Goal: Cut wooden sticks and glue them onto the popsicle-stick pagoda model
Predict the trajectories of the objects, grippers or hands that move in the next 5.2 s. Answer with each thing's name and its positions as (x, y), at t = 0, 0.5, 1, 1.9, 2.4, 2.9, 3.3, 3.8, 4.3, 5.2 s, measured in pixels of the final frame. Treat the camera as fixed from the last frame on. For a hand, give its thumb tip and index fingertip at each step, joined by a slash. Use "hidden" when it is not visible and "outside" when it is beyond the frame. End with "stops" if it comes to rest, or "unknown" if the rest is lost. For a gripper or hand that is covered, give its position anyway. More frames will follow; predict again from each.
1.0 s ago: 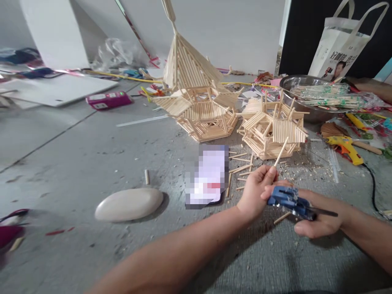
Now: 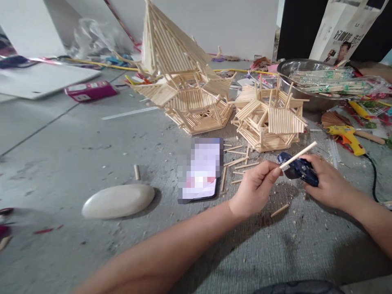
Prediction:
blue pipe cutter: (299, 169) (295, 174) (294, 175) (297, 181) (297, 181) (297, 180) (298, 180) (300, 183) (300, 178) (298, 173)
wooden stick: (298, 156) (299, 161) (300, 160) (287, 164) (287, 163) (287, 163) (288, 163) (287, 164) (284, 164) (275, 167)
left hand: (279, 170)/(279, 182) (285, 175)/(284, 189) (285, 176)/(280, 192) (283, 173)/(282, 187) (282, 172)/(281, 185) (281, 172)/(280, 184) (282, 172)/(281, 184) (280, 171)/(278, 182) (283, 165)/(280, 177) (281, 165)/(279, 177)
right hand: (306, 182)/(298, 161) (304, 186)/(295, 166) (304, 188)/(297, 172) (302, 194)/(306, 196) (302, 195)/(307, 199) (301, 194)/(308, 199) (301, 195)/(306, 200) (301, 199)/(302, 198) (302, 192)/(302, 191) (296, 186)/(303, 191)

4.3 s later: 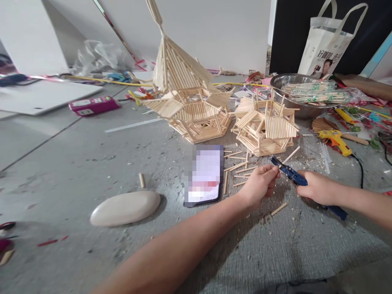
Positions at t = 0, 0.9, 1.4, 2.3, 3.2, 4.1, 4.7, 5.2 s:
blue pipe cutter: (295, 176) (293, 173) (295, 166) stops
wooden stick: (281, 165) (272, 169) (269, 162) (264, 131) (263, 133) (264, 136) stops
left hand: (279, 166)/(277, 177) (277, 167)/(276, 178) (272, 159)/(270, 161) (264, 136)/(265, 143) (265, 135)/(267, 143) (265, 140)/(271, 144) (269, 141)/(267, 148) (268, 140)/(267, 148)
right hand: (298, 190)/(298, 189) (293, 185)/(299, 189) (294, 176)/(298, 160) (287, 152)/(283, 148) (269, 141)/(264, 131) (270, 143)/(263, 132) stops

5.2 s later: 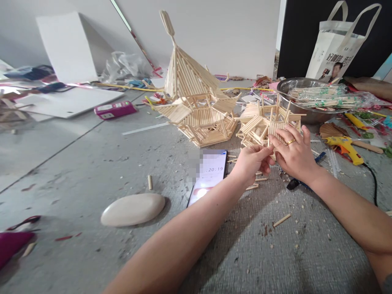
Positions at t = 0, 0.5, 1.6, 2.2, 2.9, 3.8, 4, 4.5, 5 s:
blue pipe cutter: (300, 180) (300, 180) (300, 180) (300, 180) (305, 176) (320, 168) (323, 177) (309, 170) (301, 185)
wooden stick: (269, 142) (269, 142) (275, 140) (282, 147) (275, 169) (292, 192) (301, 200) (283, 178) (287, 183)
left hand: (273, 146)/(271, 155) (272, 148)/(274, 153) (277, 152)/(275, 160) (273, 150)/(279, 143) (279, 172)/(281, 182) (292, 199)/(292, 211) (299, 206)/(297, 220) (279, 183)/(281, 192) (278, 190)/(284, 196)
right hand: (276, 150)/(269, 137) (276, 150)/(269, 138) (289, 142)/(281, 128) (291, 140)/(292, 139) (317, 193)/(324, 189) (320, 192)/(316, 188) (318, 206)/(298, 192) (316, 185)/(310, 163) (312, 194)/(302, 176)

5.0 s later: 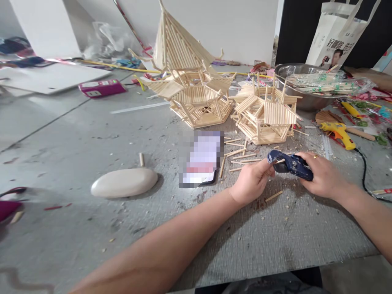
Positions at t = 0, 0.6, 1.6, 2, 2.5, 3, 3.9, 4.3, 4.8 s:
left hand: (269, 168)/(275, 174) (273, 169)/(272, 178) (272, 167)/(277, 168) (276, 167)/(281, 169) (269, 167)/(279, 165) (278, 165)/(281, 172) (284, 169)/(268, 182) stops
right hand: (302, 175)/(294, 157) (301, 178)/(297, 167) (298, 177)/(293, 159) (300, 177)/(292, 159) (300, 180)/(289, 158) (300, 178)/(291, 156) (297, 179)/(290, 157) stops

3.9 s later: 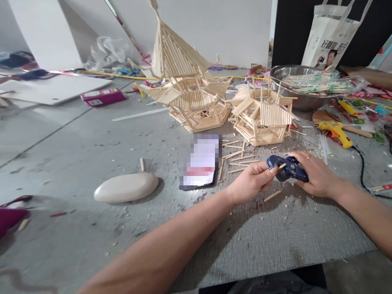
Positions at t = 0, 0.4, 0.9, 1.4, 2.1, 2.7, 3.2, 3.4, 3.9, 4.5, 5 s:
blue pipe cutter: (290, 167) (290, 166) (290, 168) (289, 166) (292, 153) (291, 157) (290, 159) (289, 160) (300, 148) (293, 158) (292, 159)
wooden stick: (280, 167) (280, 167) (280, 167) (270, 166) (265, 150) (259, 117) (259, 117) (259, 117) (269, 140) (279, 158) (278, 159)
left hand: (280, 169)/(266, 182) (280, 169)/(266, 181) (280, 170)/(267, 183) (279, 166)/(274, 178) (270, 157)/(271, 152) (262, 118)/(260, 133) (259, 117)/(264, 129) (259, 118)/(264, 129) (269, 145)/(271, 152) (276, 163)/(277, 175) (276, 165)/(269, 179)
right hand: (295, 178)/(287, 157) (296, 177)/(288, 156) (297, 178)/(289, 159) (299, 178)/(293, 166) (300, 165)/(296, 146) (300, 168)/(294, 152) (298, 170)/(292, 153) (297, 170)/(292, 152) (305, 161)/(301, 140) (301, 170)/(294, 152) (300, 172)/(293, 155)

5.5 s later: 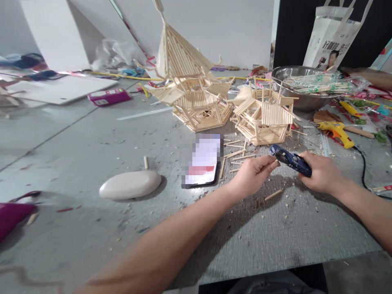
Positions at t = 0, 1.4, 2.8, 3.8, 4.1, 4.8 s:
blue pipe cutter: (292, 160) (289, 161) (287, 164) (304, 150) (331, 137) (321, 145)
wooden stick: (276, 161) (260, 115) (261, 118) (265, 129) (288, 156) (293, 171)
left hand: (276, 164)/(275, 174) (261, 119)/(265, 130) (261, 120)/(265, 130) (267, 135)/(265, 147) (285, 166)/(281, 177) (293, 174)/(294, 186)
right hand: (301, 174)/(296, 163) (298, 170)/(294, 155) (295, 173)/(293, 156) (302, 163)/(299, 154) (306, 154)/(308, 149) (297, 166)/(297, 161)

